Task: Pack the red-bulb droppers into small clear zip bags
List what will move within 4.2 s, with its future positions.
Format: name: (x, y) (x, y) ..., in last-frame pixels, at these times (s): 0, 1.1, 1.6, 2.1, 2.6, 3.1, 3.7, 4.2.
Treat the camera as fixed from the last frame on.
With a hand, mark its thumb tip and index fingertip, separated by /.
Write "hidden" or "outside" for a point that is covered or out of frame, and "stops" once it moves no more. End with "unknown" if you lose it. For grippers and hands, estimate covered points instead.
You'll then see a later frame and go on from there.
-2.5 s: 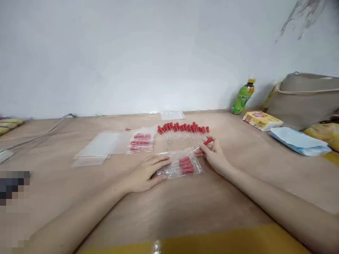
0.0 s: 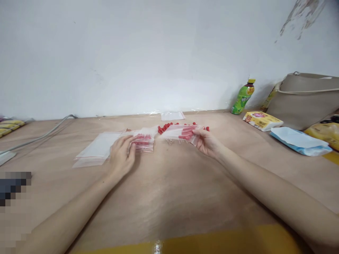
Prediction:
clear zip bag: (179, 133) (142, 137) stops
clear zip bag: (100, 145) hidden (159, 142) (171, 161) (172, 161) (169, 172) (174, 170) (173, 169)
red-bulb dropper: (209, 134) (209, 134) (209, 134) (209, 134) (211, 133) (209, 132) (196, 154) (186, 168)
right hand: (192, 132)/(190, 128) (149, 156)/(145, 143) (174, 152)/(168, 151) (207, 132)/(213, 130) (208, 136)/(209, 136) (206, 131)/(214, 120) (195, 151)/(197, 144) (194, 170)/(190, 166)

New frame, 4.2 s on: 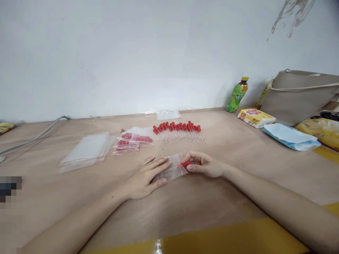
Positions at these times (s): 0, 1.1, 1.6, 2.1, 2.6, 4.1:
clear zip bag: (167, 169) (172, 168) stops
red-bulb dropper: (181, 167) (176, 173) stops
red-bulb dropper: hidden (201, 133) (201, 133) (203, 130) (202, 146) (176, 169)
left hand: (166, 180)/(172, 162) (164, 183)/(170, 166) (163, 182)/(170, 171) (164, 182)/(171, 170) (164, 179)/(171, 168) (165, 182)/(165, 169)
right hand: (188, 169)/(185, 165) (188, 168)/(190, 162) (199, 134)/(204, 134) (200, 127)/(204, 130) (197, 143)/(207, 134) (189, 165)/(187, 165)

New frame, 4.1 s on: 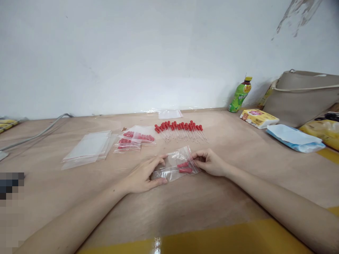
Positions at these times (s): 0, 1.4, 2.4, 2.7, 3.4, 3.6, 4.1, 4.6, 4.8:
red-bulb dropper: (203, 133) (206, 135) (180, 163) (177, 164) stops
red-bulb dropper: hidden (201, 132) (201, 132) (201, 132) (206, 128) (205, 134) (189, 152) (180, 159) (177, 159)
left hand: (166, 181)/(166, 168) (165, 181)/(171, 164) (166, 181)/(171, 159) (166, 182)/(172, 162) unknown
right hand: (190, 165)/(188, 165) (203, 131)/(207, 130) (189, 163)/(186, 161) (192, 154)/(190, 153) (202, 128)/(204, 126) (203, 132)/(208, 121) (194, 149)/(195, 148) (188, 157)/(191, 156) (185, 155)/(185, 157)

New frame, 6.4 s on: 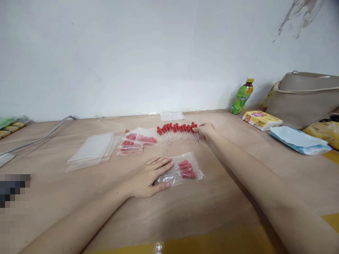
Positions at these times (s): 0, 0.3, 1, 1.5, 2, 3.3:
clear zip bag: hidden hidden hidden (179, 168) (179, 169) (180, 135)
red-bulb dropper: (199, 132) (202, 130) (205, 145) (188, 158) (181, 160) hidden
right hand: (192, 130)/(198, 128) (196, 127)/(201, 128) (205, 142)/(212, 138) (195, 159)/(195, 155) (188, 155)/(191, 156) (190, 129)/(194, 129)

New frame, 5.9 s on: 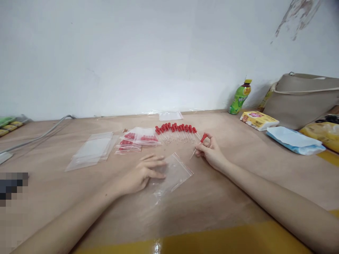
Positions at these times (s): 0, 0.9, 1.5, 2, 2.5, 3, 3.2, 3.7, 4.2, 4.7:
clear zip bag: (168, 176) (169, 173) (171, 172) (173, 171) (174, 170) (173, 166) (173, 167) (177, 166) stops
red-bulb dropper: (200, 144) (189, 154) (186, 166) (182, 173) (177, 173) (178, 170) (180, 173) stops
red-bulb dropper: hidden hidden hidden hidden (197, 135) (197, 135) (197, 135) (197, 135) (201, 133) (205, 146)
left hand: (157, 175)/(171, 179) (169, 184)/(174, 162) (167, 183)/(173, 166) (168, 188)/(175, 169) (168, 185)/(175, 168) (166, 184)/(172, 167) (166, 185)/(173, 167) (165, 183)/(174, 171) stops
right hand: (195, 145)/(203, 133) (193, 150)/(196, 148) (193, 167)/(194, 162) (190, 174)/(192, 172) (189, 161)/(195, 173) (189, 163)/(196, 163) (189, 161)/(195, 161) (200, 136)/(201, 135) (196, 134)/(198, 132) (201, 146)/(208, 136)

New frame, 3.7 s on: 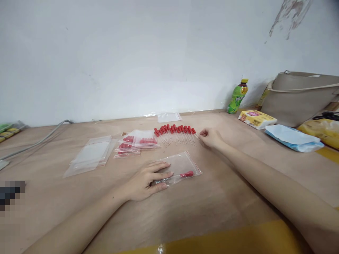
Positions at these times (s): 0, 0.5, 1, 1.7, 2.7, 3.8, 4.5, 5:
red-bulb dropper: (197, 136) (200, 133) (204, 147) (186, 165) (180, 170) stops
red-bulb dropper: hidden hidden (194, 136) (194, 136) (194, 134) (206, 145) (208, 147) (189, 160)
left hand: (165, 186)/(174, 174) (167, 186)/(175, 174) (167, 186)/(175, 173) (167, 186)/(173, 165) unknown
right hand: (199, 137)/(201, 136) (195, 134)/(197, 133) (201, 147)/(208, 136) (194, 166)/(192, 162) (189, 134)/(194, 134) (202, 144)/(211, 133) (208, 145)/(212, 137) (195, 160)/(191, 157)

